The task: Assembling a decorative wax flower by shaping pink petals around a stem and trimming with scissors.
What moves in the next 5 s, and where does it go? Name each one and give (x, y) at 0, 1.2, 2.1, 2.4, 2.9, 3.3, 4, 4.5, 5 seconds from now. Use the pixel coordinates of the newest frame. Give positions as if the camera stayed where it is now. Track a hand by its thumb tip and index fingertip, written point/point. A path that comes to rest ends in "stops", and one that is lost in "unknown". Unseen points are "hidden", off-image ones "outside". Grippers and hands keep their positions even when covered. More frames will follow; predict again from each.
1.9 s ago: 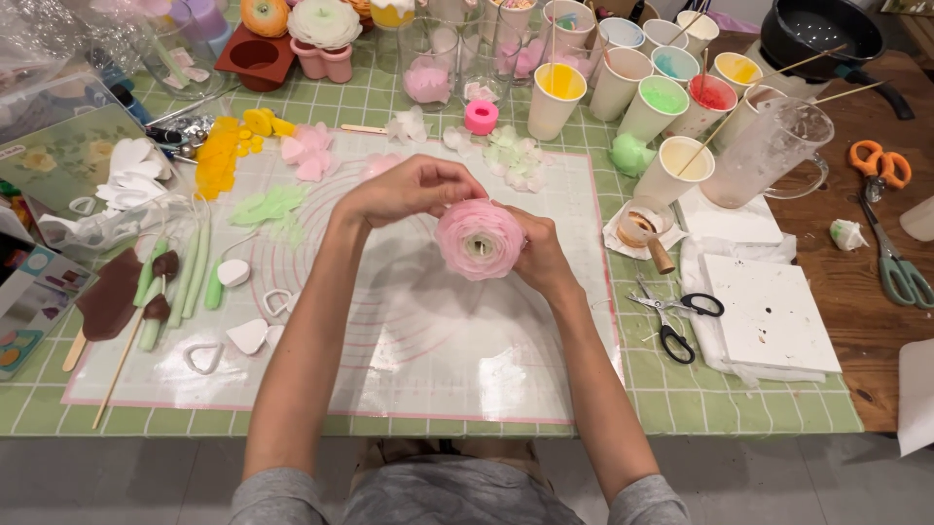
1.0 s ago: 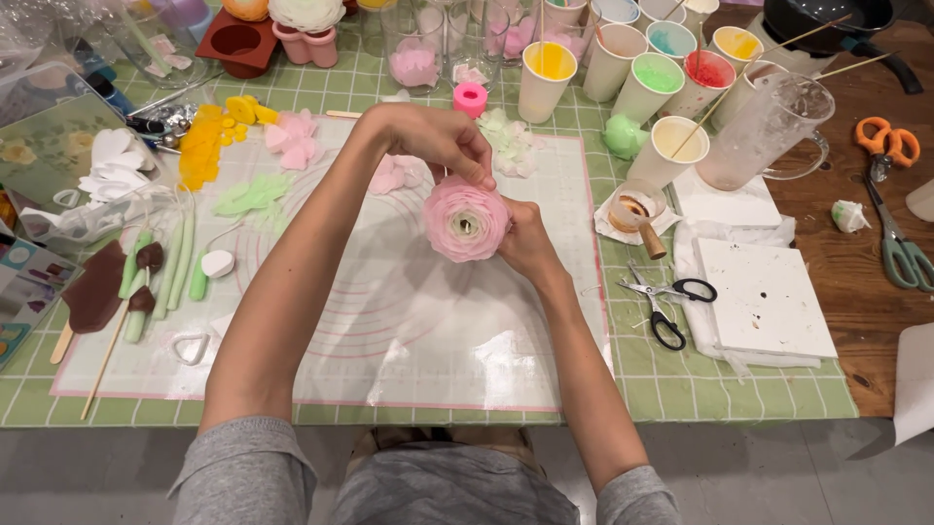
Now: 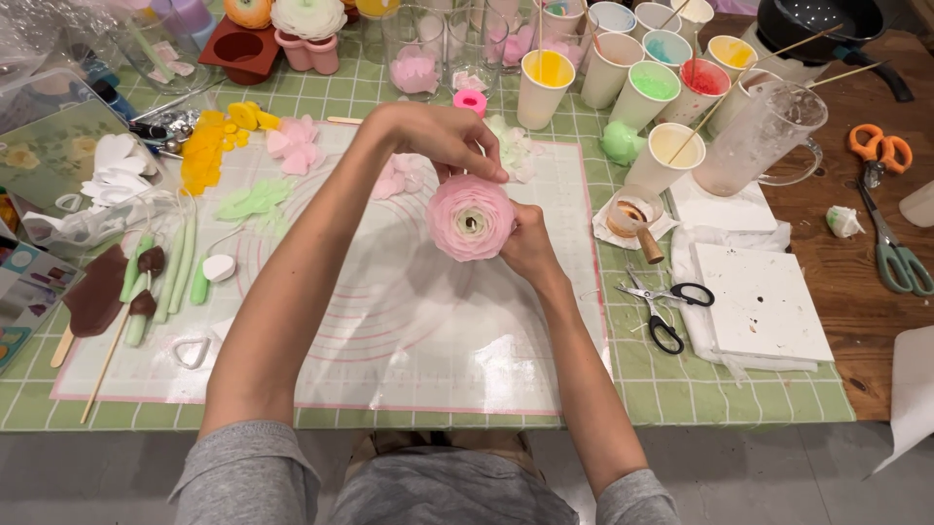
pink wax flower with green stem: (470, 219) (478, 206) (496, 189) (498, 187) (504, 184) (517, 173) (540, 177) (513, 173) (523, 175)
left hand: (507, 176)/(490, 181) (530, 192)/(489, 177) (503, 155)/(508, 148) (500, 141)/(508, 146) (493, 150)/(510, 139) (485, 142)/(496, 119) (492, 202)/(494, 155) (505, 215)/(483, 131) (529, 236)/(546, 198)
right hand: (474, 230)/(478, 214) (477, 221)/(481, 208) (489, 205)/(493, 193) (491, 205)/(493, 193) (495, 202)/(498, 192) (505, 194)/(513, 185) (528, 185)/(543, 172) (502, 204)/(515, 185) (532, 190)/(528, 178)

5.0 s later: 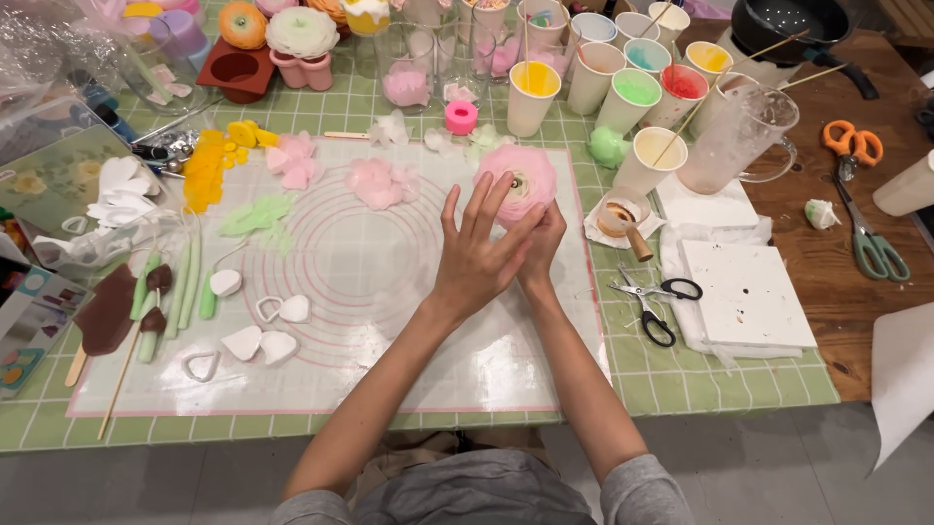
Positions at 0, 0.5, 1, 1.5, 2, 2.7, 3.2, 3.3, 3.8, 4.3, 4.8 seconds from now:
pink wax flower with green stem: (515, 184) (518, 188) (520, 191) (516, 187) (516, 191) (511, 200) (494, 216) (491, 213) (510, 179) stops
left hand: (525, 243)/(539, 205) (522, 253)/(546, 222) (526, 255)/(551, 225) (540, 239)/(552, 206) (536, 247)/(543, 209) (521, 260)/(482, 166) (488, 270)/(489, 156) (487, 275)/(490, 153) (509, 239)/(519, 212) (520, 241)/(532, 209) (530, 247)/(550, 212)
right hand: (525, 198)/(521, 186) (524, 200)/(521, 194) (534, 200)/(525, 194) (511, 209)/(527, 214) (521, 203)/(520, 196) (500, 211)/(500, 202) (487, 225)/(488, 210) (486, 226)/(489, 204) (506, 200)/(515, 184) (518, 203)/(520, 195) (517, 203)/(527, 196)

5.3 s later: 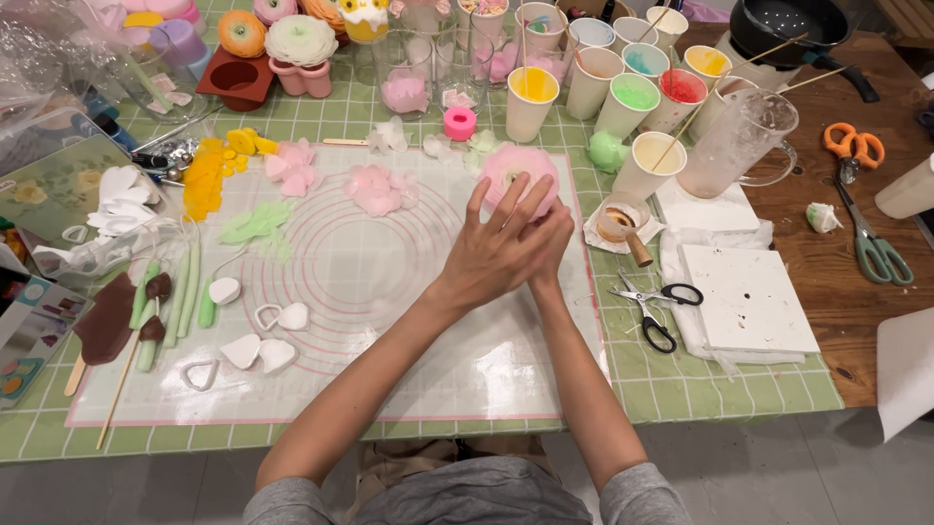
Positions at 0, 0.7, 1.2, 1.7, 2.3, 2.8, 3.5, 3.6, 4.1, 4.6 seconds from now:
pink wax flower with green stem: (520, 182) (507, 210) (490, 226) (509, 202) (519, 195) (523, 189) (508, 197) (506, 196) (489, 204) (469, 205)
left hand: (540, 239)/(552, 206) (502, 266)/(497, 154) (496, 169)/(502, 145) (496, 163)/(490, 154) (483, 168)/(471, 141) (479, 227)/(476, 152) (512, 249)/(461, 150) (508, 248)/(457, 148) (467, 199)/(441, 157) (443, 195)/(435, 169)
right hand: (522, 200)/(528, 206) (502, 223)/(500, 209) (492, 236)/(489, 230) (508, 219)/(506, 207) (514, 208)/(515, 200) (513, 205)/(517, 199) (504, 206)/(511, 194) (503, 206)/(510, 194) (486, 225)/(487, 210) (478, 233)/(475, 218)

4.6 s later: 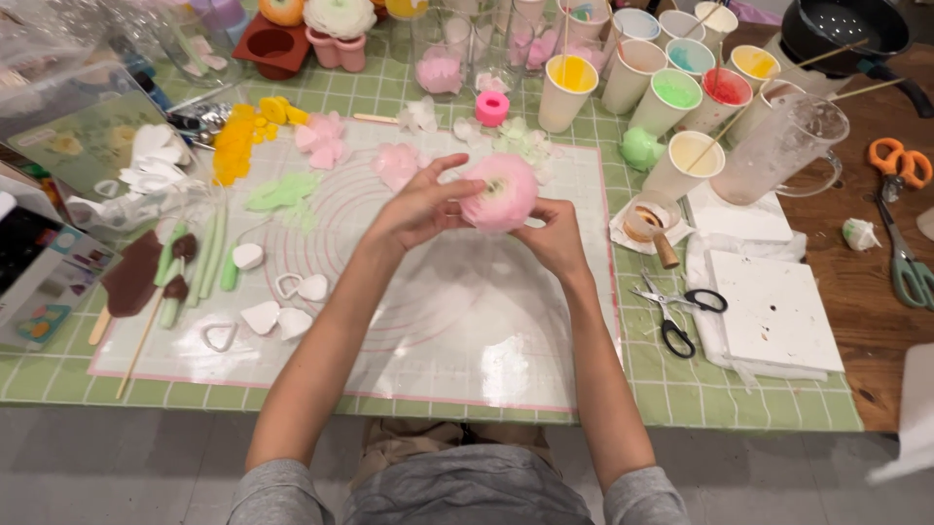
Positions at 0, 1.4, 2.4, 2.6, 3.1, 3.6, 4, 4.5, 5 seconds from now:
pink wax flower with green stem: (498, 194) (485, 200) outside outside (281, 25) (284, 25) (282, 29) (281, 24) (264, 12)
left hand: (473, 182)/(467, 154) (471, 185)/(467, 162) outside outside (282, 21)/outside (280, 17)/outside outside outside (263, 7)/outside
right hand: (505, 224)/(503, 208) (498, 233)/(497, 215) (527, 192)/(523, 205) (526, 191)/(523, 204) (530, 195)/(528, 208) (527, 199)/(525, 210) (528, 200)/(527, 212) (525, 202)/(523, 201) (522, 210)/(519, 197)

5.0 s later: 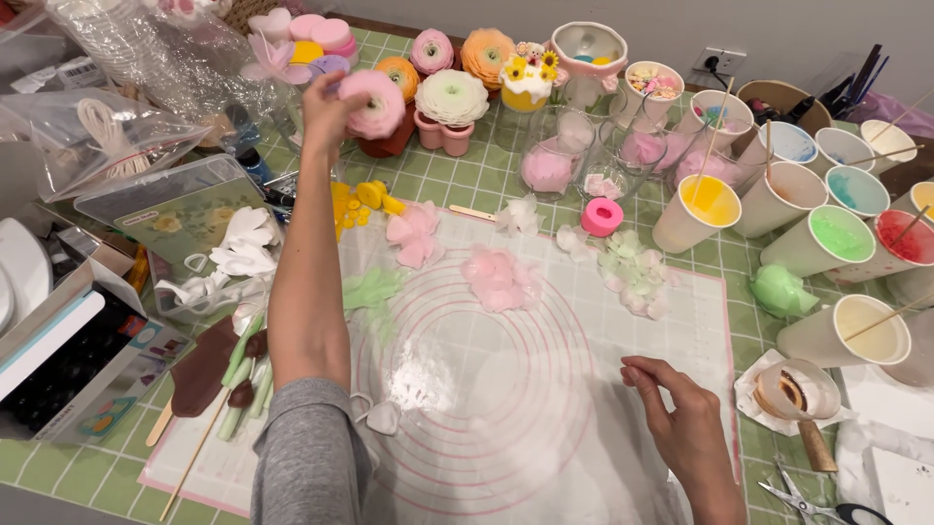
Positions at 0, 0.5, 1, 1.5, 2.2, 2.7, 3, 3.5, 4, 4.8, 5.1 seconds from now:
pink wax flower with green stem: (371, 105) (381, 113) (380, 124) (363, 87) (741, 331) (789, 327) (769, 327) (763, 331) (777, 336) (735, 352) (741, 355)
left hand: (371, 102)/(352, 72) (377, 106)/(352, 91) (382, 122)/(353, 97) (335, 69)/(328, 69) (807, 319)/(727, 294) (807, 401)/(851, 400) (773, 408)/(787, 399) (752, 434)/(762, 426) (768, 445)/(768, 439) (732, 428)/(733, 420) (738, 432)/(731, 424)
right hand: (632, 376)/(628, 357) (635, 377)/(631, 358) (634, 378)/(631, 358) (637, 379)/(637, 348) (706, 379)/(694, 346) (760, 373)/(736, 358) (745, 376)/(727, 358) (751, 382)/(728, 358) (770, 384)/(741, 357) (719, 395)/(720, 364) (713, 405)/(718, 379)

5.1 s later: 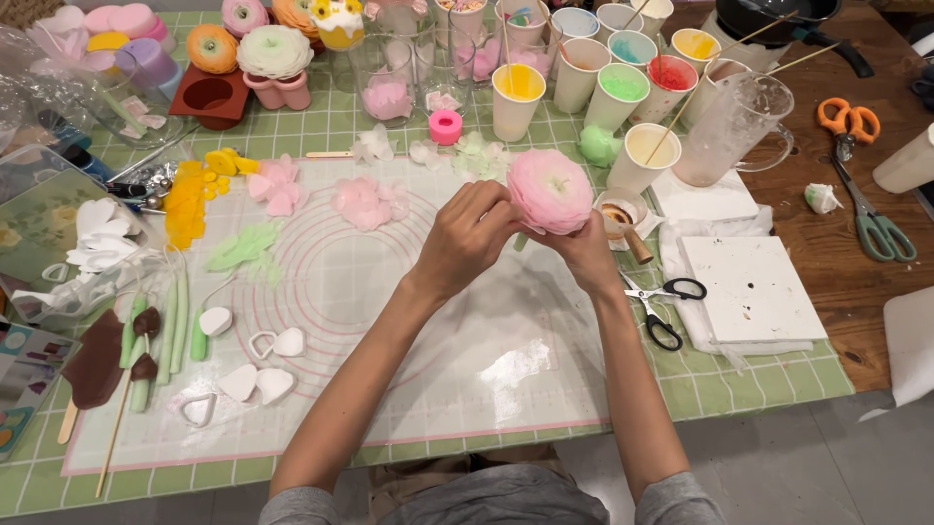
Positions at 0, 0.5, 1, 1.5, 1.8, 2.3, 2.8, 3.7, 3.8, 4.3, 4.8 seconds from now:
pink wax flower with green stem: (550, 191) (585, 197) (752, 222) (740, 221) (733, 214) (726, 208) (707, 197) (698, 196) (698, 195) (705, 191) (714, 181)
thin pale pink wax petal: hidden (532, 180) (624, 212) (620, 221) (618, 223) (615, 226) (699, 193) (685, 204) hidden hidden hidden
left hand: (524, 224)/(512, 216) (521, 187)/(510, 178) (637, 205)/(627, 195) (625, 210)/(617, 204) (621, 211)/(619, 205) (617, 213)/(611, 207) (689, 194)/(678, 179) (692, 210)/(686, 186) (688, 209)/(686, 196) (665, 224)/(690, 208) (679, 225)/(687, 218)
right hand: (532, 231)/(531, 210) (571, 237)/(565, 211) (744, 250)/(715, 244) (731, 251)/(702, 245) (725, 245)/(699, 237) (720, 239)/(691, 233) (696, 229)/(663, 228) (681, 227)/(656, 227) (679, 228)/(656, 225) (675, 234)/(663, 225) (667, 230)/(664, 214)

